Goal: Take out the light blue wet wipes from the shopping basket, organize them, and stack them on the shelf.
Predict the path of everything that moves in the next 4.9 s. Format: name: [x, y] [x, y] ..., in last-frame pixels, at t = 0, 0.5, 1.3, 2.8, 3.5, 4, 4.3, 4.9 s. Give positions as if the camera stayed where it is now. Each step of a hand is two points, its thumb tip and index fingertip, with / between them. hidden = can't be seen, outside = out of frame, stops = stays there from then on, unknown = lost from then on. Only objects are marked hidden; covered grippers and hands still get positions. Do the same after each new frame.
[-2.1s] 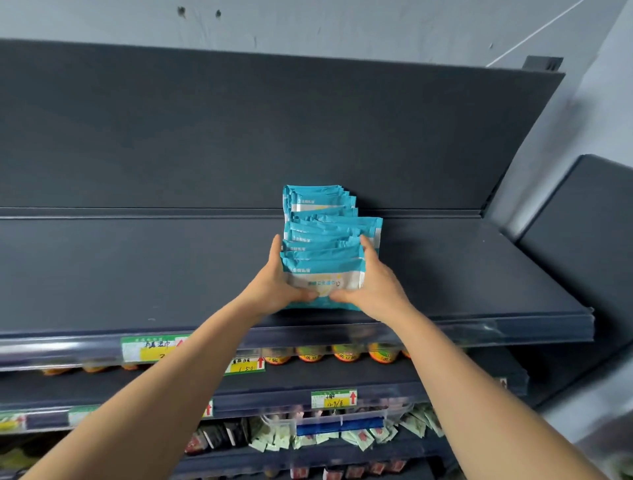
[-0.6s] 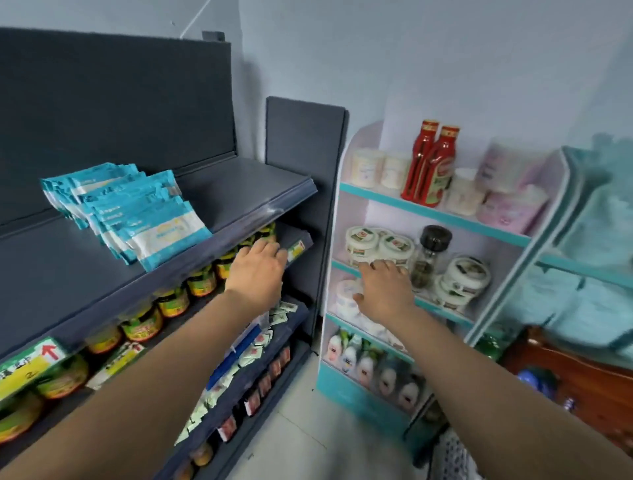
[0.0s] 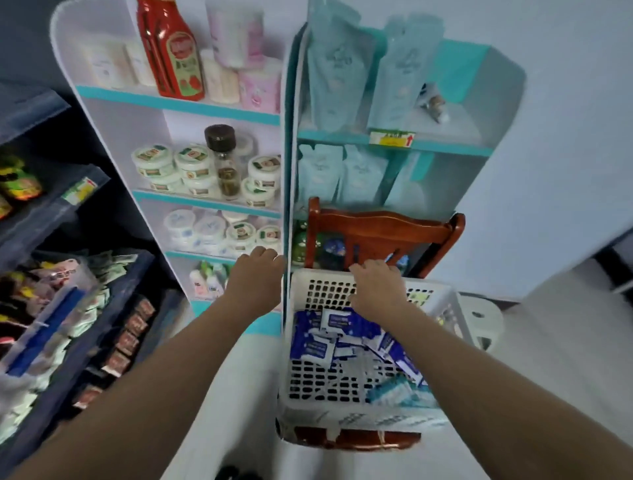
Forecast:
bunch of light blue wet wipe packs: [398, 393] [398, 393] [411, 392] [330, 330] outside outside outside outside
left hand: [274, 279]/[280, 259] [364, 326]/[368, 318] [399, 400]/[398, 384] [310, 351]/[292, 331] outside outside outside outside
right hand: [352, 288]/[352, 269] [430, 351]/[431, 336] [429, 400]/[426, 392] [347, 317]/[344, 308] [2, 325]/[14, 298] outside outside outside

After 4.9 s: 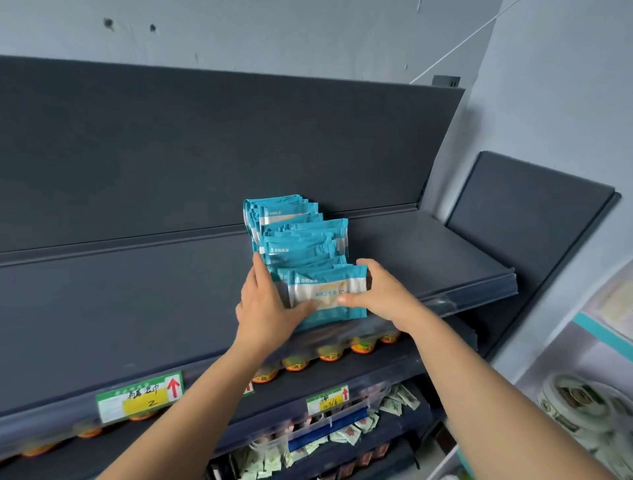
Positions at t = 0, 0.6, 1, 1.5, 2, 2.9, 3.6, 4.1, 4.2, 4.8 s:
row of light blue wet wipe packs: [295, 238] [299, 241] [296, 242] [285, 252] [285, 251] [285, 251] [282, 252] [292, 242] stops
left hand: [320, 300]/[266, 250] [328, 316]/[301, 266] [293, 229]/[259, 225] [257, 202]/[289, 217] [275, 209]/[247, 198] [250, 196]/[285, 212] [258, 184]/[281, 210] [338, 299]/[306, 245] [329, 309]/[308, 256] [308, 308]/[283, 248]
right hand: [335, 298]/[352, 262] [327, 301]/[331, 251] [345, 218]/[352, 218] [316, 204]/[302, 221] [313, 206]/[314, 199] [317, 191]/[297, 212] [300, 187]/[293, 204] [350, 303]/[310, 248] [336, 297]/[309, 256] [319, 303]/[335, 226]

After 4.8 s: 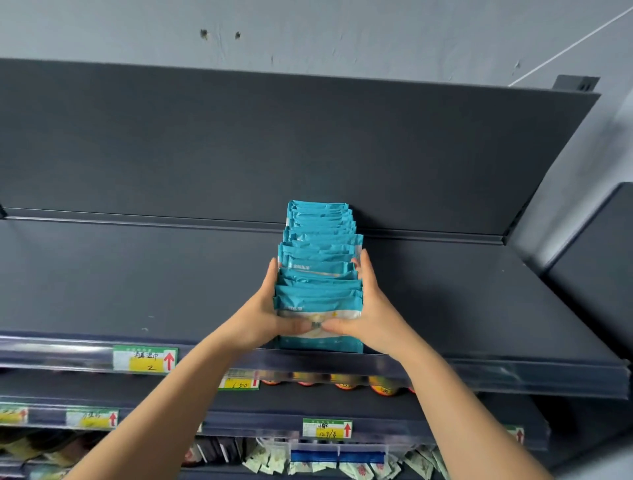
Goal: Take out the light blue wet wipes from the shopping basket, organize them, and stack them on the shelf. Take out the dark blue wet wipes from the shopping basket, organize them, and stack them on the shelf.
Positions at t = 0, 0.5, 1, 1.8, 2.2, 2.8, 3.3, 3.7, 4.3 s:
left hand: [306, 327]/[294, 258] [307, 272]/[284, 241] [279, 225]/[318, 246] [302, 320]/[301, 270] [296, 332]/[293, 265] [302, 334]/[301, 253] [352, 286]/[353, 253] [407, 426]/[427, 397] unknown
right hand: [319, 326]/[363, 246] [342, 261]/[370, 241] [357, 227]/[323, 249] [334, 320]/[350, 255] [324, 329]/[346, 254] [309, 325]/[335, 260] [400, 301]/[414, 275] outside unknown

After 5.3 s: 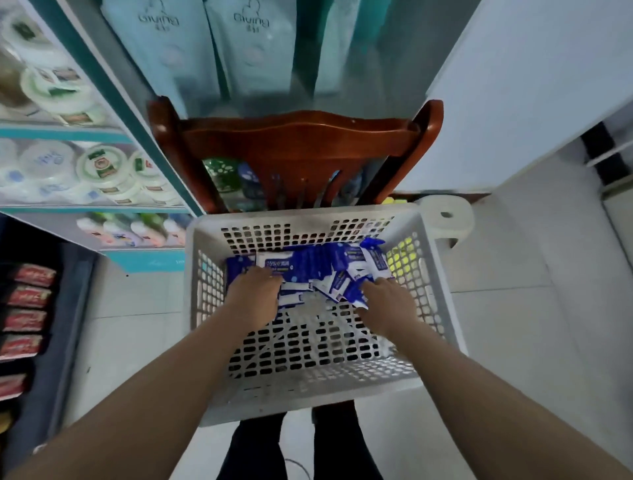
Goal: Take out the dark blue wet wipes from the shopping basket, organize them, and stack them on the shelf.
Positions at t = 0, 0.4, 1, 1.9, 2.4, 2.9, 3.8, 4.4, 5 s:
bunch of dark blue wet wipe packs: [280, 264] [280, 264] [297, 275] [294, 319] [300, 271] [299, 278] [251, 297] outside hidden
bunch of dark blue wet wipe packs: [373, 260] [373, 260] [349, 257] [365, 264] [351, 269] [353, 268] [289, 260] outside hidden
left hand: [276, 294]/[278, 282] [280, 278]/[272, 258] [288, 279]/[271, 271] [287, 317]/[282, 312] [294, 275]/[283, 252] [298, 280]/[282, 273] [244, 293]/[242, 288] outside unknown
right hand: [355, 305]/[362, 286] [370, 278]/[367, 265] [373, 280]/[367, 265] [366, 264]/[369, 266] [353, 258]/[359, 266] [351, 253]/[366, 260] [287, 257]/[293, 239] outside unknown

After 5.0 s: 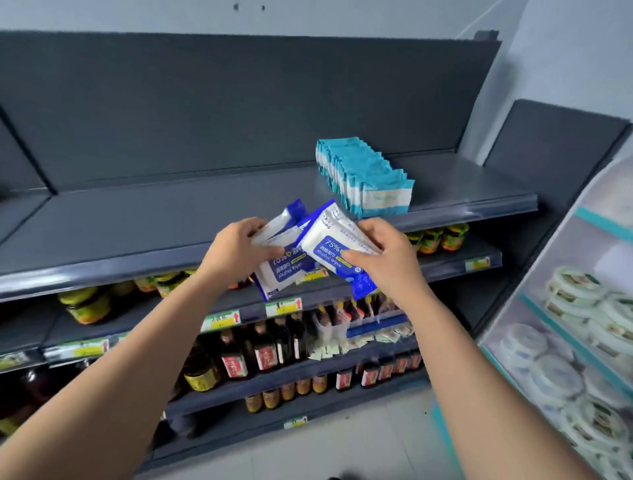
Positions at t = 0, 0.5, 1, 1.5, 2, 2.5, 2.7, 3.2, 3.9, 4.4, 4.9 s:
bunch of dark blue wet wipe packs: [280, 255] [253, 177] [257, 163] [251, 157] [255, 158] [257, 155] [256, 156] [256, 156] hidden hidden hidden
bunch of dark blue wet wipe packs: [336, 247] [293, 191] [275, 192] [266, 184] [261, 184] [263, 182] [262, 185] [262, 185] hidden hidden hidden
left hand: [282, 251]/[276, 237] [253, 168]/[250, 164] [252, 156]/[251, 151] [254, 143]/[243, 144] [256, 176]/[236, 157] [254, 181]/[230, 149] [256, 184]/[246, 159] [275, 195]/[280, 182] [465, 347]/[479, 333] outside outside
right hand: [342, 255]/[350, 237] [294, 182]/[290, 163] [272, 176]/[265, 165] [261, 164]/[260, 150] [275, 175]/[278, 160] [280, 181]/[291, 157] [285, 186]/[288, 168] [318, 201]/[322, 183] [608, 460]/[622, 415] outside outside

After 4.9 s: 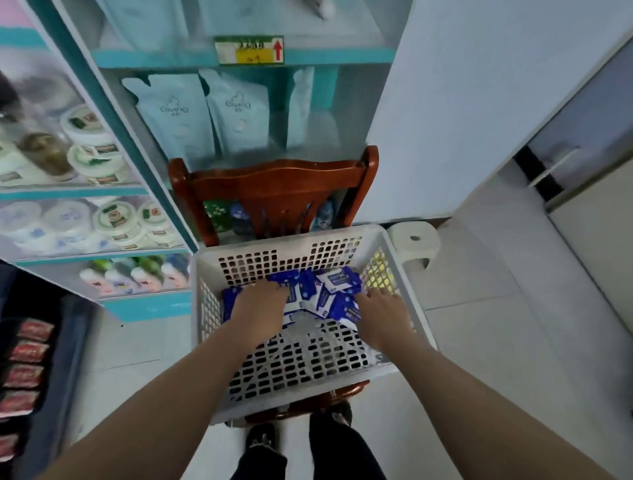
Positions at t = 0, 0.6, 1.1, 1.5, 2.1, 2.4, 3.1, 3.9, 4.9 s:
bunch of dark blue wet wipe packs: [345, 311] [345, 311] [343, 315] [348, 301] [310, 320] [305, 314] [308, 319] [318, 316] [236, 299]
bunch of dark blue wet wipe packs: [248, 298] [248, 298] [248, 298] [248, 298] [248, 298] [248, 298] [263, 313] [285, 294] [137, 339]
left hand: [274, 306]/[280, 298] [326, 306]/[321, 305] [340, 291]/[331, 271] [320, 287]/[313, 282] [309, 319]/[304, 314] [251, 303]/[250, 288] [251, 310]/[256, 301] [294, 294]/[279, 302] [163, 331]/[162, 330]
right hand: [359, 318]/[358, 298] [364, 322]/[363, 311] [348, 321]/[354, 301] [347, 302]/[349, 299] [309, 317]/[305, 296] [309, 311]/[313, 306] [313, 316]/[316, 309] [323, 314]/[327, 309] [238, 291]/[242, 271]

